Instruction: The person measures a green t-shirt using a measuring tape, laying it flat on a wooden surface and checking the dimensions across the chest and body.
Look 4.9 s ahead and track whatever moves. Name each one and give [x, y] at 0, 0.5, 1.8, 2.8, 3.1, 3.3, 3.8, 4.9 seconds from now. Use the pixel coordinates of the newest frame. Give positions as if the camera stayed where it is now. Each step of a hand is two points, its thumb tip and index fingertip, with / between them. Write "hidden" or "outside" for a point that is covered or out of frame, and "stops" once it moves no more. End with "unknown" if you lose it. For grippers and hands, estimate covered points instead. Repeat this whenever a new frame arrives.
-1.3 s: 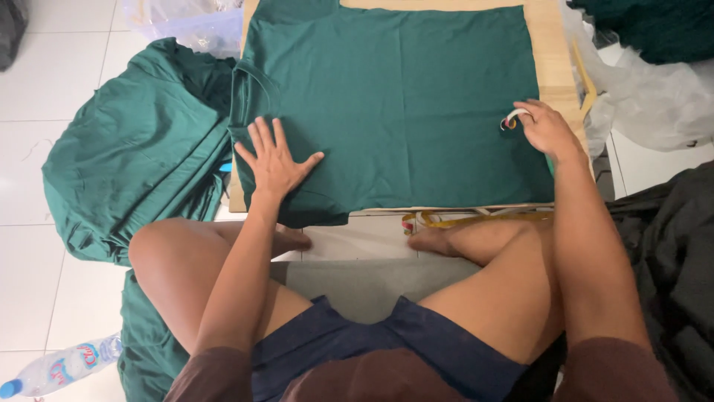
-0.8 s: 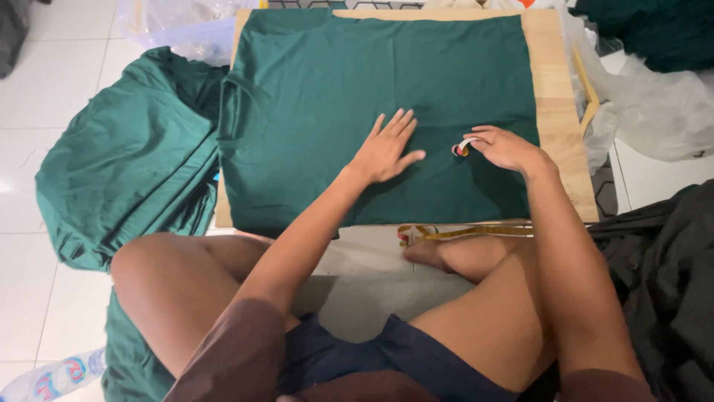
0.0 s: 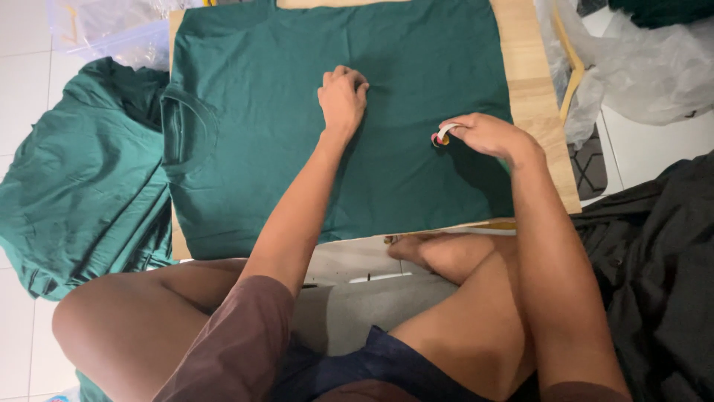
multicolored measuring tape: [443, 135] [440, 134] [326, 119] [315, 147] [320, 145] [333, 141] [339, 145] [313, 151]
left hand: [364, 86]/[364, 87] [317, 58]/[293, 39] [306, 168]/[285, 98] [181, 164]/[196, 177] [160, 174]/[178, 175] [170, 176]/[170, 177] [170, 179]/[164, 187] [160, 182]/[157, 189]
right hand: [448, 127]/[439, 132] [445, 126]/[435, 134] [331, 124]/[333, 128] [402, 129]/[404, 131] [441, 122]/[442, 124] [462, 116]/[460, 117] [463, 122]/[461, 117] [453, 121]/[458, 124]

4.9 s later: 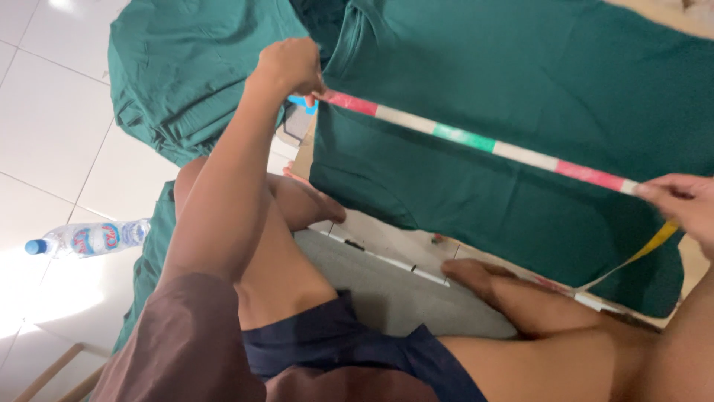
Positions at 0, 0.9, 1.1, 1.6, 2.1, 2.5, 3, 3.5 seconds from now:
multicolored measuring tape: [480, 143] [486, 145] [519, 154] [495, 158] [498, 161] [496, 161] [496, 163] [489, 162]
left hand: [317, 93]/[312, 100] [314, 80]/[298, 69] [325, 96]/[310, 96] [320, 105]/[299, 106] stops
right hand: [637, 188]/[636, 191] [681, 206]/[675, 205] outside [703, 217]/[699, 224] [696, 225]/[694, 228] [688, 227]/[690, 230] [701, 232]/[701, 232] [692, 233]/[699, 232]

